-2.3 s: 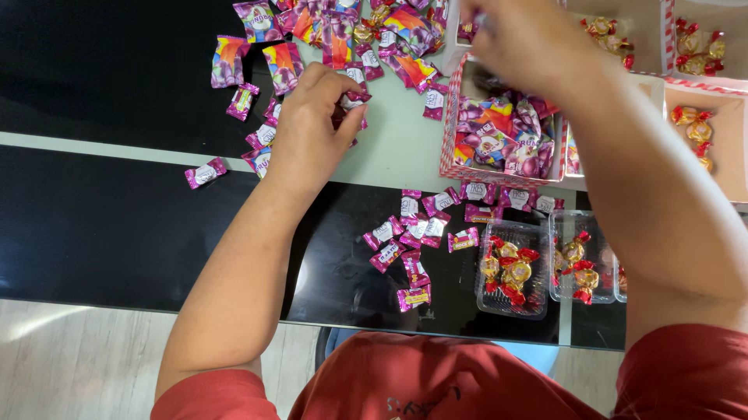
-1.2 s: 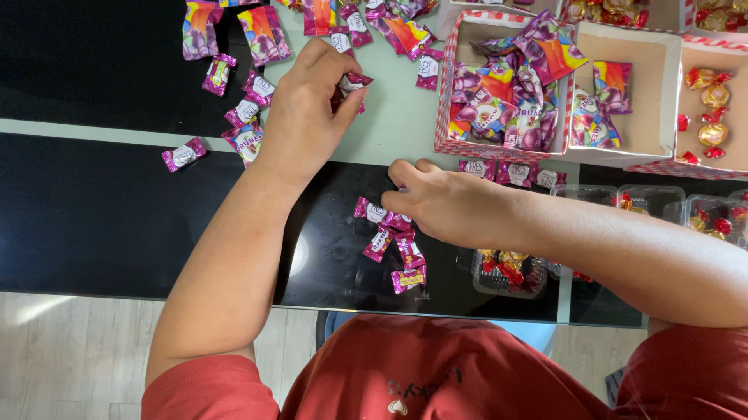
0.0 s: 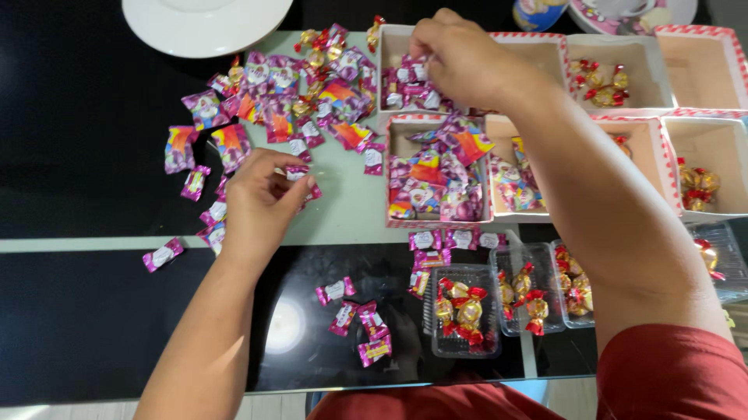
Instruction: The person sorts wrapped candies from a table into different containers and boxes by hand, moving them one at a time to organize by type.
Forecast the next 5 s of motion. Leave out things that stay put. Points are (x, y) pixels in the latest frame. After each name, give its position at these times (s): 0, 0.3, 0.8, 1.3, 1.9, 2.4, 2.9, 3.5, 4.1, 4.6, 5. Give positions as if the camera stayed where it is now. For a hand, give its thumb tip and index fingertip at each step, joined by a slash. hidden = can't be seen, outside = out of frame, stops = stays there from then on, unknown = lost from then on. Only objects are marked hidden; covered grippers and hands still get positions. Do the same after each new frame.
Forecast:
bunch of small purple candies: (300, 180) (391, 72) hidden hidden hidden hidden hidden hidden hidden hidden hidden
bunch of small purple candies: (359, 320) (359, 320) (359, 320) (375, 304) (376, 249) (347, 243) hidden hidden (351, 143) (418, 83) hidden
bunch of small purple candies: (442, 243) (442, 243) (442, 243) (442, 243) (417, 233) (368, 251) (366, 234) (362, 211) hidden hidden hidden
left hand: (313, 176)/(303, 163) (402, 86)/(392, 65) (397, 157)/(385, 128) (400, 326)/(379, 250) (375, 261)/(376, 225) (353, 255)/(346, 223) (351, 253)/(338, 247) (349, 256)/(337, 252) (366, 136)/(352, 140) (428, 89)/(417, 63) (392, 276)/(408, 245)
right hand: (433, 68)/(419, 55) (461, 103)/(448, 76) (484, 246)/(472, 223) (440, 266)/(464, 234) (424, 254)/(424, 219) (390, 283)/(362, 223) (388, 261)/(365, 240) (384, 222)/(376, 208) (471, 168)/(465, 133) (496, 247)/(473, 227) (474, 242)/(449, 231)

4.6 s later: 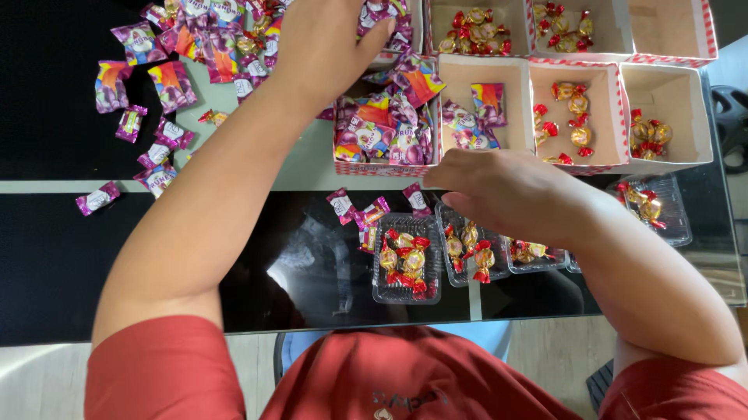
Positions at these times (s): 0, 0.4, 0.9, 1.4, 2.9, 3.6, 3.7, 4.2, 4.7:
purple grape candy pouch: (224, 154) (224, 154) (224, 154) (224, 154) (224, 154) (224, 154) (224, 154) (232, 156) (263, 149)
left hand: (386, 27)/outside (343, 233)/(361, 201) (329, 214)/(330, 203) (337, 209)/(335, 200) (345, 143)/(348, 125) (232, 62)/(222, 34) (206, 116)/(187, 81) (237, 182)/(224, 150) (246, 162)/(242, 159)
right hand: (447, 202)/(426, 182) (433, 200)/(409, 189) (417, 199)/(409, 196) (394, 228)/(356, 216) outside (400, 74)/(394, 50) (354, 89)/(347, 65) (311, 104)/(285, 70) (305, 121)/(276, 103)

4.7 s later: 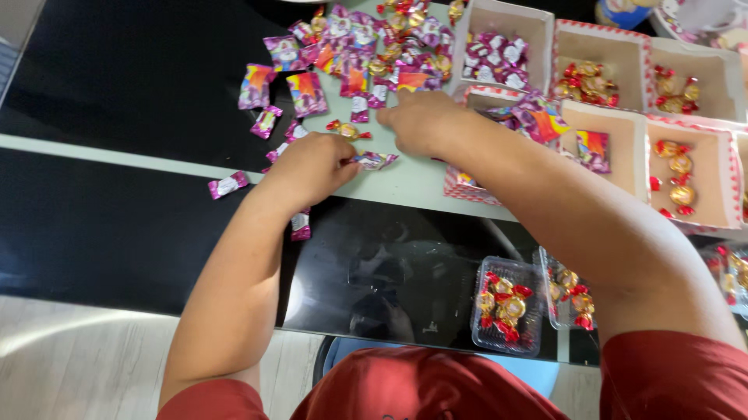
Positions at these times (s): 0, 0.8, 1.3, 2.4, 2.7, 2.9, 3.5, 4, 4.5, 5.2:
purple grape candy pouch: (373, 160) (502, 144) hidden hidden hidden hidden hidden hidden hidden hidden
gold candy with red ends: (348, 131) (348, 131) (348, 131) (348, 131) (348, 131) (348, 131) (415, 111) (497, 87) (705, 135) hidden
purple grape candy pouch: (287, 182) (287, 182) (287, 182) (287, 182) (294, 180) (316, 186) hidden hidden (428, 160) (356, 116)
left hand: (353, 170)/(348, 166) (498, 133)/(481, 128) (526, 163)/(535, 113) (317, 147)/(287, 102) (319, 201)/(279, 133) (334, 189)/(311, 146) (324, 179)/(320, 162) (317, 175)/(317, 166) (427, 156)/(431, 156) (357, 121)/(360, 116)
right hand: (408, 139)/(381, 119) outside outside (572, 106)/(571, 87) (429, 139)/(421, 113) (377, 122)/(363, 90) (357, 143)/(341, 122) (492, 89)/(477, 61) (696, 144)/(699, 115) (567, 104)/(565, 87)

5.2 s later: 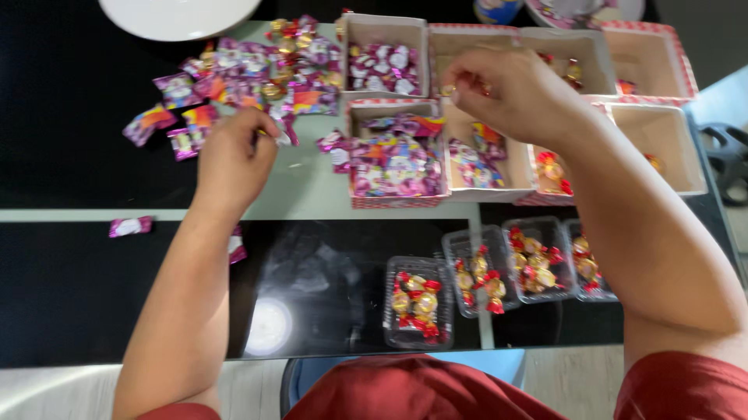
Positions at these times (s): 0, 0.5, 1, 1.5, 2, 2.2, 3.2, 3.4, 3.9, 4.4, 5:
purple grape candy pouch: (257, 136) hidden hidden hidden (231, 162) stops
bunch of gold candies with red ends: (290, 36) (289, 37) (295, 52) (309, 0) (521, 16) (505, 44) hidden hidden hidden hidden hidden
bunch of gold candies with red ends: hidden (273, 83) (273, 83) (273, 83) (273, 83) (273, 83) hidden hidden (300, 87) (314, 65) (341, 24)
left hand: (266, 140)/(269, 135) (272, 155)/(258, 137) (271, 152)/(257, 127) (267, 143)/(251, 114) (413, 121)/(412, 85) (440, 124)/(438, 94) (291, 61)/(282, 38) (283, 91)/(281, 70) (278, 88)/(284, 76) (308, 74)/(310, 63) (348, 30)/(344, 11)
right hand: (455, 97)/(452, 81) (317, 62)/(284, 19) (315, 67)/(297, 52) outside (516, 15)/(509, 3) (497, 38)/(501, 26) (479, 50)/(485, 39) (413, 55)/(413, 41) (371, 58)/(372, 47) (377, 68)/(376, 59) (405, 31)/(387, 42)

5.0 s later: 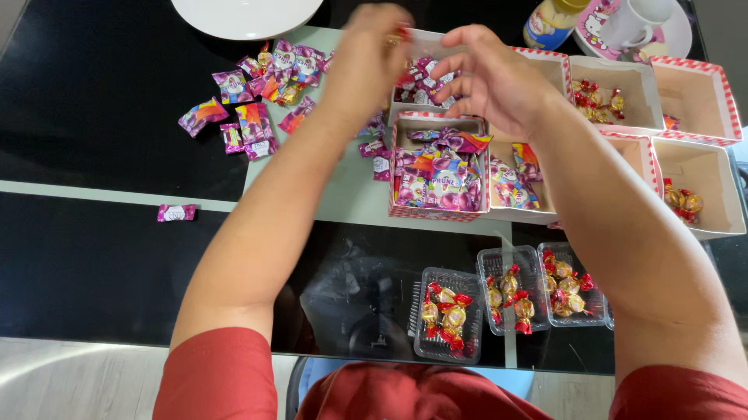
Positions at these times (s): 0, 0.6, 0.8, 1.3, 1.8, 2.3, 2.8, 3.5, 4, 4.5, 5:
bunch of gold candies with red ends: (399, 39) (558, 110) (592, 135) (595, 187) hidden hidden hidden hidden hidden hidden hidden
gold candy with red ends: hidden (628, 105) (699, 93) (707, 111) (685, 127) hidden hidden hidden hidden hidden hidden
gold candy with red ends: (289, 93) (289, 93) (289, 93) (289, 93) (289, 93) (289, 93) (289, 93) (289, 93) (287, 87) (307, 98) (287, 79)
left hand: (402, 44)/(401, 26) (570, 135)/(569, 101) (590, 151)/(601, 128) (587, 182)/(597, 151) (517, 143)/(519, 112) (292, 69)/(282, 48) (297, 87)/(289, 71) (249, 76)/(246, 62) (280, 99)/(274, 79) (301, 110)/(302, 85) (287, 75)/(285, 52)
right hand: (462, 49)/(440, 58) (608, 120)/(605, 109) (691, 107)/(687, 93) (708, 120)/(698, 95) (680, 148)/(667, 130) (474, 67)/(469, 50) (384, 39)/(372, 19) (383, 75)/(383, 76) (381, 93)/(379, 96) (362, 100)/(350, 85) (445, 65)/(451, 42)

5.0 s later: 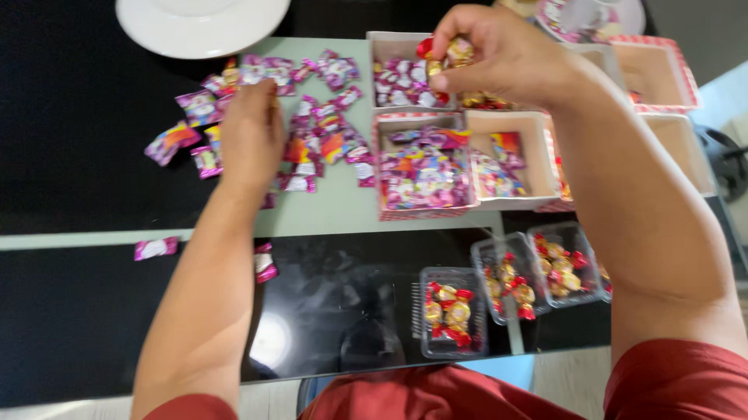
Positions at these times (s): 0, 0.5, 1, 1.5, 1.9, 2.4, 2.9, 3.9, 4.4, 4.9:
bunch of gold candies with red ends: (449, 61) (660, 123) (687, 146) (656, 169) hidden hidden hidden hidden hidden hidden
gold candy with red ends: (275, 107) (453, 117) (512, 140) (497, 146) (526, 165) (583, 113) hidden hidden hidden hidden
gold candy with red ends: (230, 75) (230, 75) (230, 75) (230, 75) (230, 75) (230, 75) (227, 89) (470, 63) (589, 50) hidden
left hand: (275, 105)/(272, 83) (468, 127)/(479, 98) (529, 154)/(541, 129) (515, 159)/(525, 133) (543, 174)/(550, 135) (540, 155)/(534, 101) (242, 87)/(234, 66) (407, 116)/(412, 83) (460, 147)/(464, 105) (413, 140)/(411, 106)
right hand: (438, 86)/(441, 63) (638, 144)/(647, 130) (667, 150)/(666, 148) (661, 180)/(646, 172) (610, 171)/(598, 137) (592, 126)/(590, 105) (500, 106)/(503, 93) (419, 108)/(396, 81) (579, 62)/(582, 51) unknown

